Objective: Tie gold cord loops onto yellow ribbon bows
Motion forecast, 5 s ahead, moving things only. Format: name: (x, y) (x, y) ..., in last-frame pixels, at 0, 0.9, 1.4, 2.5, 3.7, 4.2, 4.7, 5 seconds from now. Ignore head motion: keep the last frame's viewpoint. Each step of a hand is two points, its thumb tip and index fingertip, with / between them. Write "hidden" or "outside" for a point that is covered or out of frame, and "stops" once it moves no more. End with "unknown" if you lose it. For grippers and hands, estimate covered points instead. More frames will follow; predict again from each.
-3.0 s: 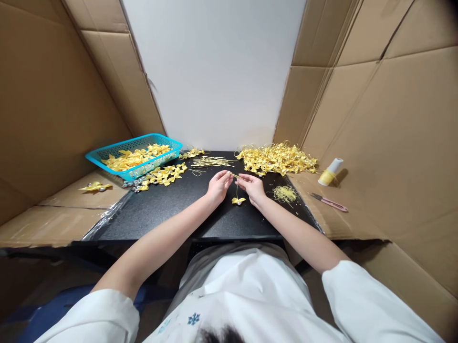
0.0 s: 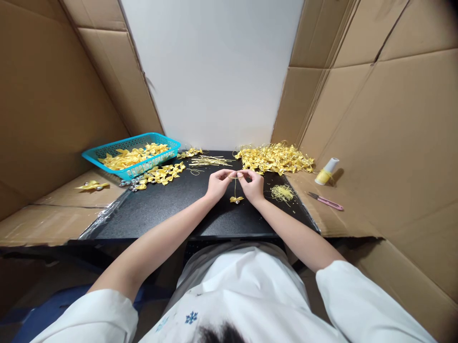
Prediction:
yellow ribbon bow with gold cord: (236, 199) (238, 199) (238, 199) (239, 194) (234, 182) stops
left hand: (238, 173)/(236, 174) (236, 177)/(236, 179) (237, 190)/(234, 187) (239, 199)/(234, 198) (238, 187)/(233, 182) (237, 185)/(234, 182) (241, 187)/(235, 186) (240, 187)/(235, 187)
right hand: (239, 172)/(236, 175) (238, 176)/(237, 179) (242, 185)/(242, 188) (239, 190)/(239, 192) (236, 183)/(236, 185) stops

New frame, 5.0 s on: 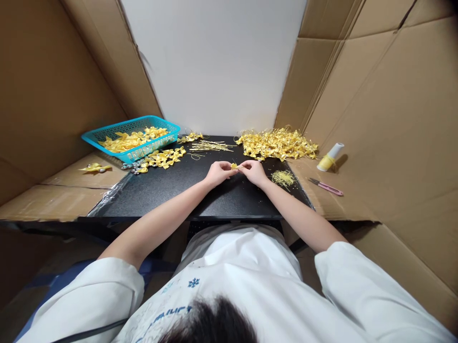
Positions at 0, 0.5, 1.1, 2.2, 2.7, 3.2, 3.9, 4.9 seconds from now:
yellow ribbon bow with gold cord: (234, 166) (234, 167) (236, 166) (233, 164) (230, 158) (229, 154) (238, 163) (236, 160)
left hand: (240, 172)/(235, 171) (240, 168)/(233, 172) (237, 170)/(234, 174) (238, 165)/(233, 168) (233, 160)/(226, 162) (232, 156)/(228, 157) (238, 165)/(236, 165) (234, 163)/(232, 163)
right hand: (237, 168)/(238, 170) (238, 166)/(241, 168) (238, 167)/(236, 169) (239, 160)/(240, 166) (248, 150)/(249, 155) (249, 149)/(253, 155) (248, 151)/(252, 157) (244, 165)/(246, 171)

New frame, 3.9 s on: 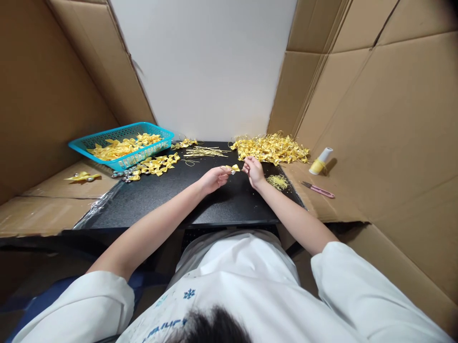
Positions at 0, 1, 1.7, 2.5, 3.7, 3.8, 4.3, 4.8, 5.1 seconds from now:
right hand: (242, 157)/(246, 162) (238, 171)/(241, 176) (238, 171)/(240, 177) (237, 171)/(237, 176) (234, 168)/(234, 171) (235, 168)/(235, 171) stops

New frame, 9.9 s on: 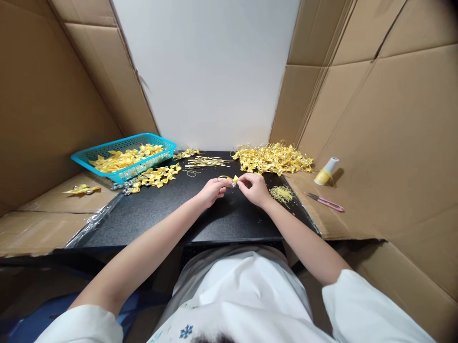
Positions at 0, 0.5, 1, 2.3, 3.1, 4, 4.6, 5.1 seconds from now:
right hand: (239, 182)/(238, 187) (236, 180)/(235, 182) (232, 182)/(231, 178) (257, 161)/(256, 166) (246, 170)/(244, 170) (250, 167)/(248, 171) (236, 184)/(236, 186) (236, 187)/(236, 190)

